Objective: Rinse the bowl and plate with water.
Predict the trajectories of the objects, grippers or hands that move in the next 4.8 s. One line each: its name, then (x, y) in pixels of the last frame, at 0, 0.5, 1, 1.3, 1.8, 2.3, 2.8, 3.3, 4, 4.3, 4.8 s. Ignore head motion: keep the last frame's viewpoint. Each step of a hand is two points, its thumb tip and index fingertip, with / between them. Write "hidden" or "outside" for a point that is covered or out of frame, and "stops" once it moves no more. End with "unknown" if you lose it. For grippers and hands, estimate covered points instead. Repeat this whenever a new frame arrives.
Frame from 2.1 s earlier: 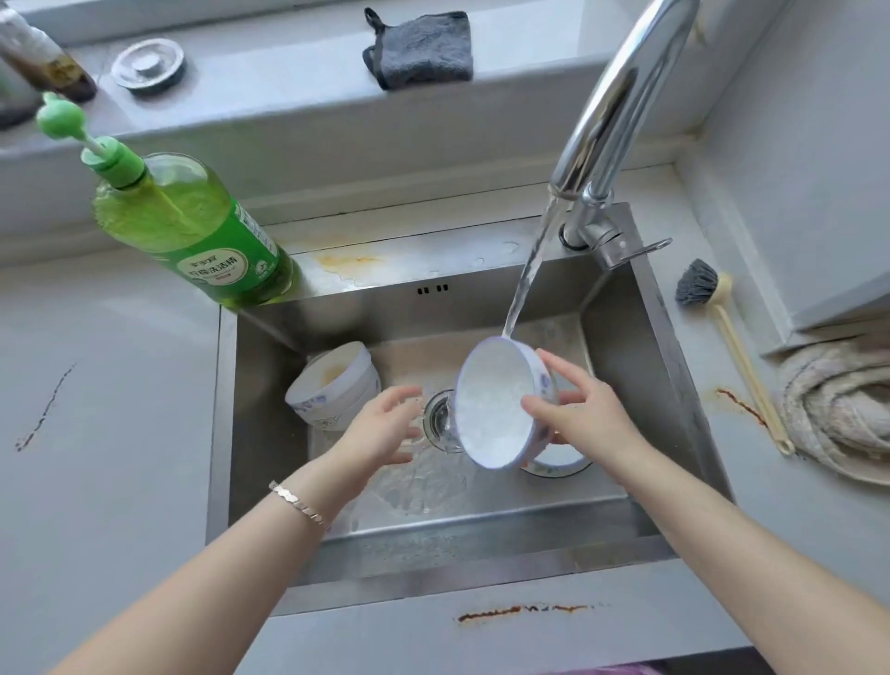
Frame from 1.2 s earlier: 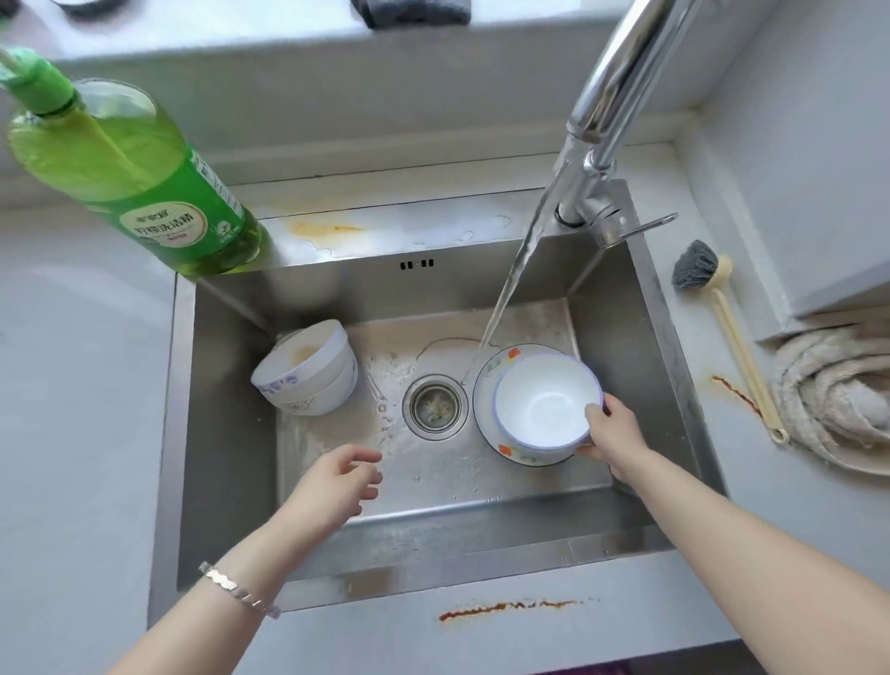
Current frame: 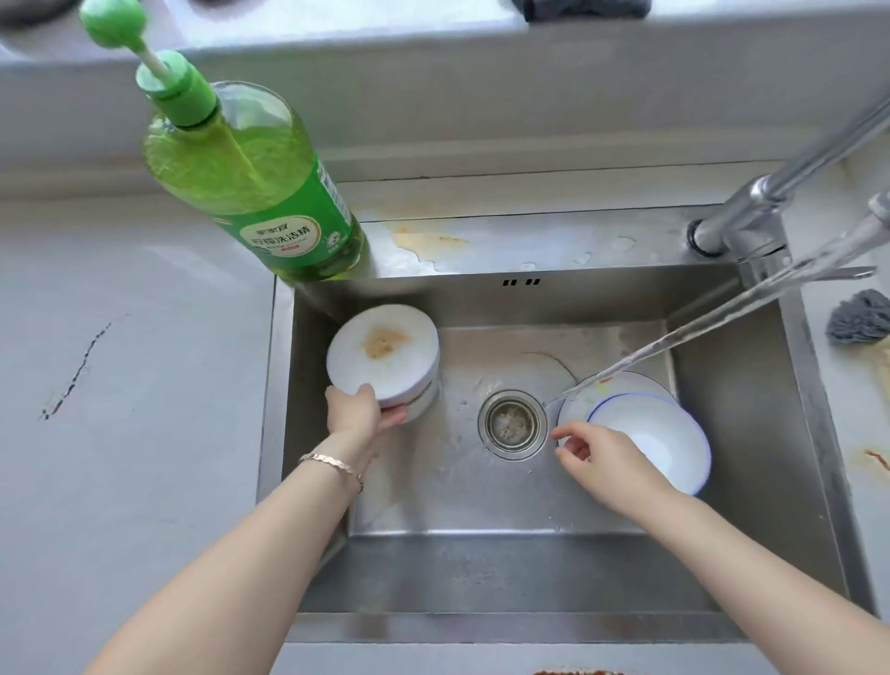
white bowl with blue rim: (382, 353) (610, 391) (646, 390) (606, 419) (442, 385) (630, 392) (663, 390) (622, 404) (669, 369) (751, 364) (631, 331)
left hand: (366, 397)/(355, 384) (547, 401)/(538, 348) (562, 349)/(558, 324) (527, 408)/(545, 344) (370, 436)/(416, 329) (529, 417)/(554, 296) (610, 323)/(611, 301) (566, 320)/(571, 322) (594, 323)/(610, 353) (691, 319)/(680, 341) (511, 340)/(507, 340)
right hand: (556, 444)/(543, 435) (650, 416)/(648, 357) (632, 548)/(571, 444) (607, 484)/(574, 428) (619, 492)/(587, 458) (582, 492)/(526, 402) (654, 485)/(577, 444) (649, 496)/(612, 434) (746, 330)/(697, 332) (801, 348)/(752, 348) (663, 335)/(656, 303)

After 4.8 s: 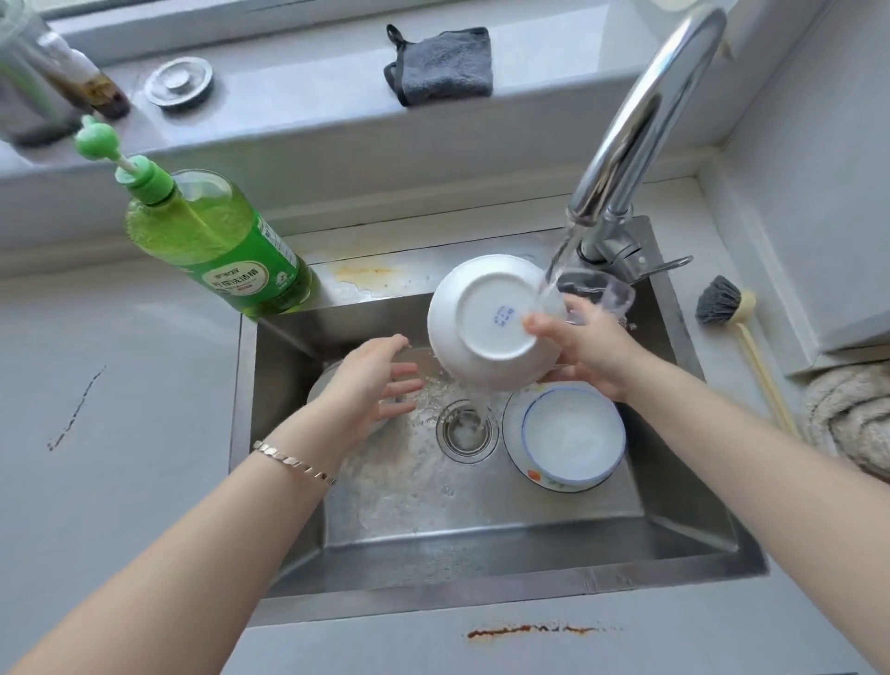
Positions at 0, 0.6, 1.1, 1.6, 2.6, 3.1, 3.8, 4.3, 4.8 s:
white bowl with blue rim: (496, 322) (569, 379) (529, 356) (479, 468) (413, 493) stops
white bowl with gray branch pattern: (325, 384) (325, 384) (325, 384) (325, 384) (325, 384) (339, 399) (479, 372) (500, 345) (386, 331)
left hand: (407, 338)/(413, 341) (519, 336)/(539, 354) (482, 334)/(481, 299) (342, 493)/(354, 487) (296, 485)/(308, 478) (302, 475)/(314, 467) (442, 358)/(431, 333) (441, 315)/(446, 300) (332, 360)/(342, 264)
right hand: (520, 321)/(530, 301) (601, 414)/(611, 340) (581, 390)/(569, 346) (472, 487)/(477, 418) (409, 441)/(422, 420) (373, 413)/(379, 399) (497, 458)/(476, 401) (517, 433)/(461, 388) (558, 416)/(523, 391)

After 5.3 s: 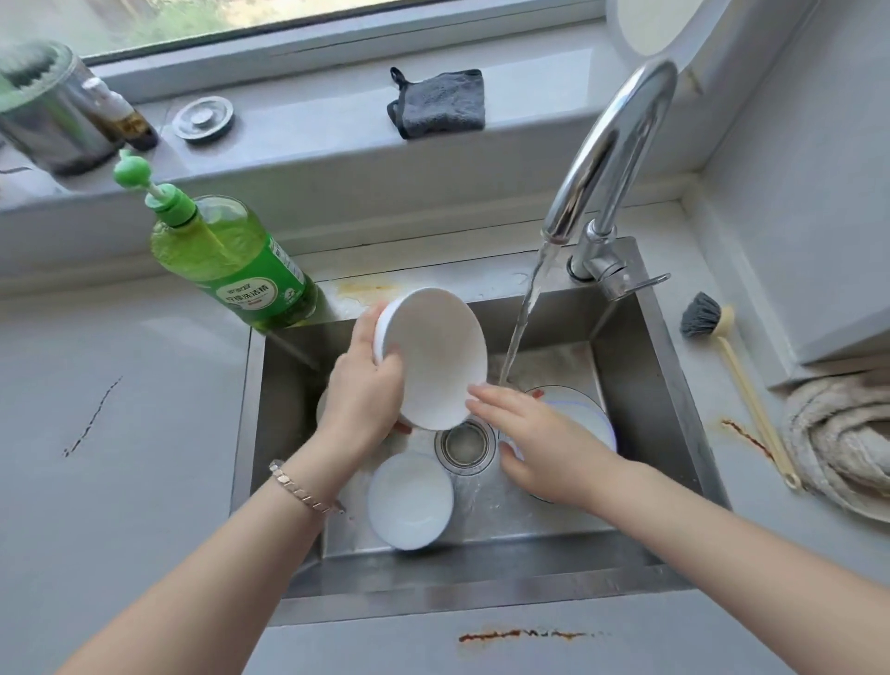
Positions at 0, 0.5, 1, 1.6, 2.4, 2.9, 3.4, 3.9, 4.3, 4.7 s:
white bowl with gray branch pattern: (431, 358) (497, 393) (468, 405) (524, 355) (499, 324) (572, 375) (506, 367) (513, 429) (471, 483) (405, 500)
left hand: (399, 345)/(392, 294) (466, 321)/(488, 321) (422, 347)/(439, 380) (475, 335)/(484, 356) (432, 328)/(437, 332) (519, 326)/(539, 376) (450, 380)/(452, 323) (394, 458)/(403, 448) (327, 489)/(338, 477) (311, 482)/(322, 473)
right hand: (510, 445)/(470, 405) (563, 389)/(477, 372) (484, 460)/(500, 461) (573, 323)/(543, 320) (518, 317)/(532, 305) (601, 425)/(621, 331) (554, 378)/(530, 362) (504, 441)/(511, 381) (485, 472)/(501, 445) (429, 488)/(428, 474)

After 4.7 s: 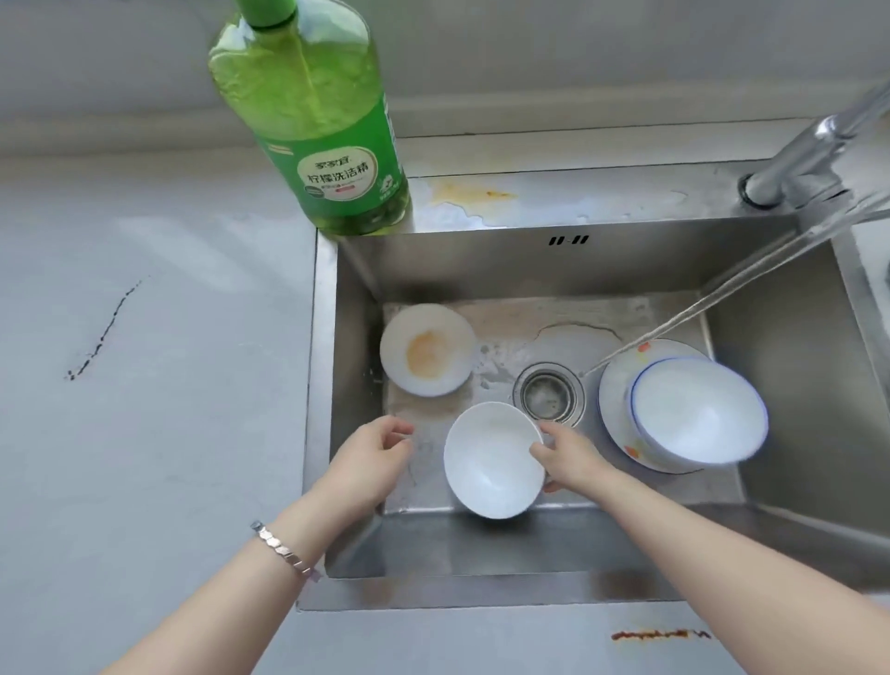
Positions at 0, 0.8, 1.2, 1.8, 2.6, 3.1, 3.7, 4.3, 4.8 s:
white bowl with blue rim: (428, 349) (425, 347) (616, 312) (784, 306) (698, 349) (846, 293) (807, 269) outside outside
left hand: (407, 435)/(414, 424) (400, 415)/(409, 402) (534, 335)/(507, 327) (667, 274)/(667, 260) (521, 300)/(511, 307) (717, 273)/(707, 293) (686, 264)/(640, 254) (712, 248)/(698, 327) (771, 315)/(765, 235)
right hand: (534, 449)/(523, 431) (471, 365)/(463, 350) (656, 363)/(644, 341) (794, 432)/(679, 401) (696, 331)/(674, 323) (878, 280)/(800, 254) (801, 274)/(775, 263) (863, 372)/outside outside/(801, 316)

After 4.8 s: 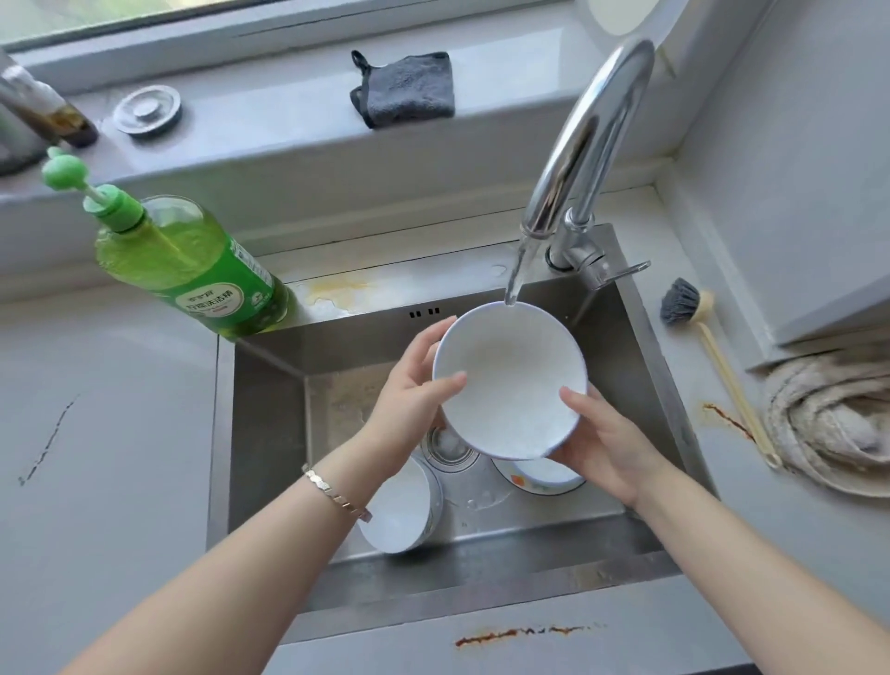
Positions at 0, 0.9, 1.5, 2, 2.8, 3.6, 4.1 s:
white bowl with blue rim: (509, 380) (496, 354) (443, 380) (270, 477) (374, 495) (379, 501) (379, 504)
left hand: (473, 378)/(465, 322) (459, 349)/(455, 335) (410, 369)/(403, 336) (279, 459)/(258, 404) (346, 508)/(352, 488) (351, 516)/(350, 488) (338, 520)/(359, 478)
right hand: (549, 391)/(529, 368) (593, 319)/(601, 304) (581, 311)/(601, 261) (484, 469)/(472, 442) (423, 490)/(414, 460) (427, 499)/(422, 468) (430, 500)/(417, 472)

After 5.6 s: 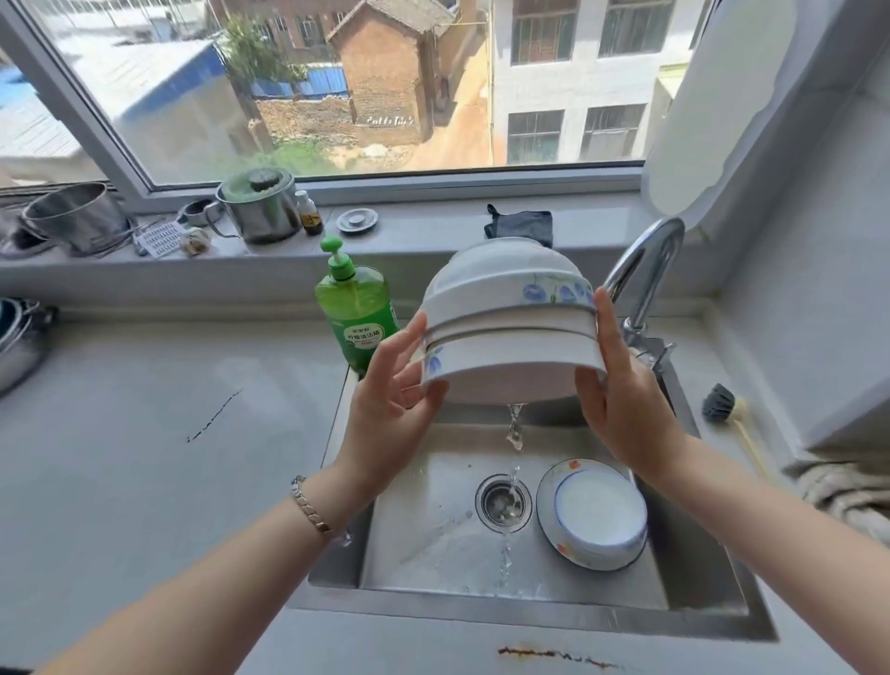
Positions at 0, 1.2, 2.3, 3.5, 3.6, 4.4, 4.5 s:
white bowl with blue rim: (509, 278) hidden (281, 390) hidden hidden hidden hidden
white bowl with gray branch pattern: (510, 322) hidden (277, 381) hidden hidden hidden hidden
white bowl with blue rim: (513, 362) (307, 448) (273, 353) hidden hidden hidden hidden
left hand: (450, 379)/(429, 321) (257, 454)/(294, 429) (386, 484)/(397, 484) (546, 487)/(543, 483) (565, 496)/(558, 485) stops
right hand: (578, 360)/(594, 281) (373, 460)/(348, 450) (478, 530)/(478, 528) (656, 538)/(643, 516) (653, 538)/(640, 516) (636, 511)/(632, 497) (638, 515)/(629, 499)

